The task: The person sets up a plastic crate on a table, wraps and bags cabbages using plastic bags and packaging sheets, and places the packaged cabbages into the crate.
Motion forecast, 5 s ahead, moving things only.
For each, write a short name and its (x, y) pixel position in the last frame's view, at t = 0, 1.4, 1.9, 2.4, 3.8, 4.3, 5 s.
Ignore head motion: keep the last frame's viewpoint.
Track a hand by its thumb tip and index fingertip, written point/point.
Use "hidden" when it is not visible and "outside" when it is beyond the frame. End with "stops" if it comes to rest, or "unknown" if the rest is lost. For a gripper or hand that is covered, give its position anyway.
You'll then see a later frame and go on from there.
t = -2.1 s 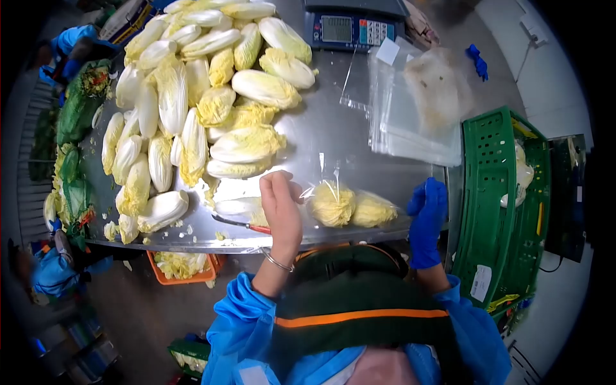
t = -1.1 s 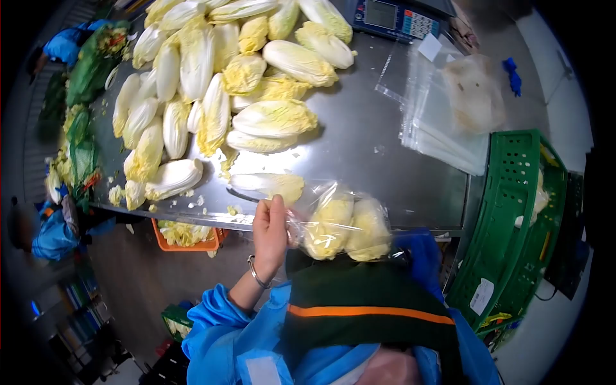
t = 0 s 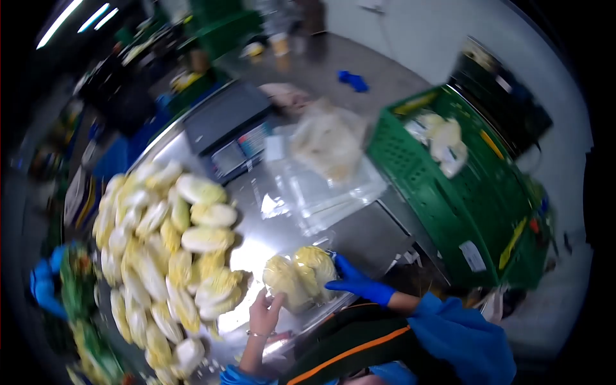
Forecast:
clear bag of two cabbages: (300, 275) (457, 161) hidden hidden hidden hidden hidden
stained translucent packaging sheet: (329, 141) (339, 176) (294, 224) (294, 224) (300, 233) (248, 241) (252, 248)
pale oval napa cabbage: (207, 240) (207, 240) (207, 240) (182, 248) (174, 144) (174, 144) (238, 216)
large yellow-tipped napa cabbage: (151, 269) (151, 269) (151, 269) (151, 269) (131, 281) (204, 270) (185, 235)
left hand: (286, 298)/(278, 289) (308, 211)/(306, 206) (264, 280)/(239, 271) (189, 251)/(174, 247) (135, 306)/(132, 286) (169, 254)/(173, 249) (271, 277)/(244, 269)
right hand: (327, 282)/(327, 254) (435, 150)/(440, 133) (436, 93)/(432, 87) (238, 258)/(234, 259) (346, 222)/(348, 206) (229, 134)/(236, 127) (285, 241)/(288, 203)

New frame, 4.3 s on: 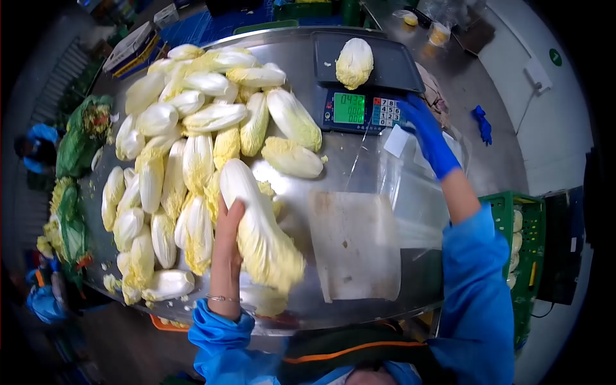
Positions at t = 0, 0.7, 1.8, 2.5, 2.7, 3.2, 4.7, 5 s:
stained translucent packaging sheet: (355, 244) (347, 248) (434, 275) (398, 312) (390, 291) (359, 288) (432, 195) (432, 195)
pale oval napa cabbage: (354, 63) (373, 216) hidden hidden (391, 283) (361, 278) (354, 285) (362, 265)
large yellow-tipped napa cabbage: (260, 226) (249, 162) stops
clear plastic bag with label: hidden hidden (409, 186) (359, 219) (366, 237) (366, 252) (352, 294) (358, 284)
left hand: (237, 199)/(239, 186) (327, 271)/(302, 245) (372, 200)/(376, 192) (360, 266)/(361, 262) (373, 270)/(375, 265) (337, 289)/(332, 286) (322, 327)/(319, 323) (323, 315)/(318, 310)
right hand: (401, 102)/(402, 96) (373, 252)/(401, 216) (428, 287)/(445, 258) (397, 337)/(409, 313) (383, 304)/(398, 280) (387, 299)/(384, 298) (366, 259)/(386, 235) (379, 245)/(396, 222)

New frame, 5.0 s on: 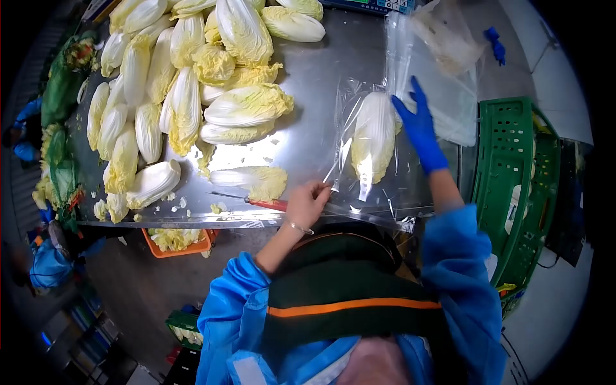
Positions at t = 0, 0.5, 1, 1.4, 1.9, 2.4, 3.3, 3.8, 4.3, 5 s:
stained translucent packaging sheet: (447, 37) (447, 37) (447, 37) (447, 37) (447, 37) (447, 37) (447, 37) (447, 37) (447, 37) (467, 42)
pale oval napa cabbage: (372, 137) (372, 137) (372, 137) (372, 137) (372, 137) (360, 141) (394, 146) (383, 190) (373, 213) (520, 253)
clear plastic bag with label: (372, 149) (373, 152) (370, 156) (370, 158) (367, 160) (377, 161) (424, 170) (398, 196) (376, 213) (520, 253)
left hand: (329, 191)/(323, 186) (335, 202)/(329, 202) (321, 201)/(325, 205) (319, 200)/(324, 208) (304, 210)/(307, 199) (338, 155)/(346, 148) (450, 98)/(443, 94) (342, 135)/(344, 149) (351, 208)/(372, 182) (450, 31)/(456, 8)
right hand: (395, 104)/(412, 81) (345, 218)/(344, 209) (393, 272)/(394, 267) (327, 216)/(327, 210) (414, 295)/(414, 288) (441, 206)/(447, 194) (370, 208)/(378, 201) (450, 194)/(447, 198) (386, 218)/(389, 191) (531, 257)/(526, 249)

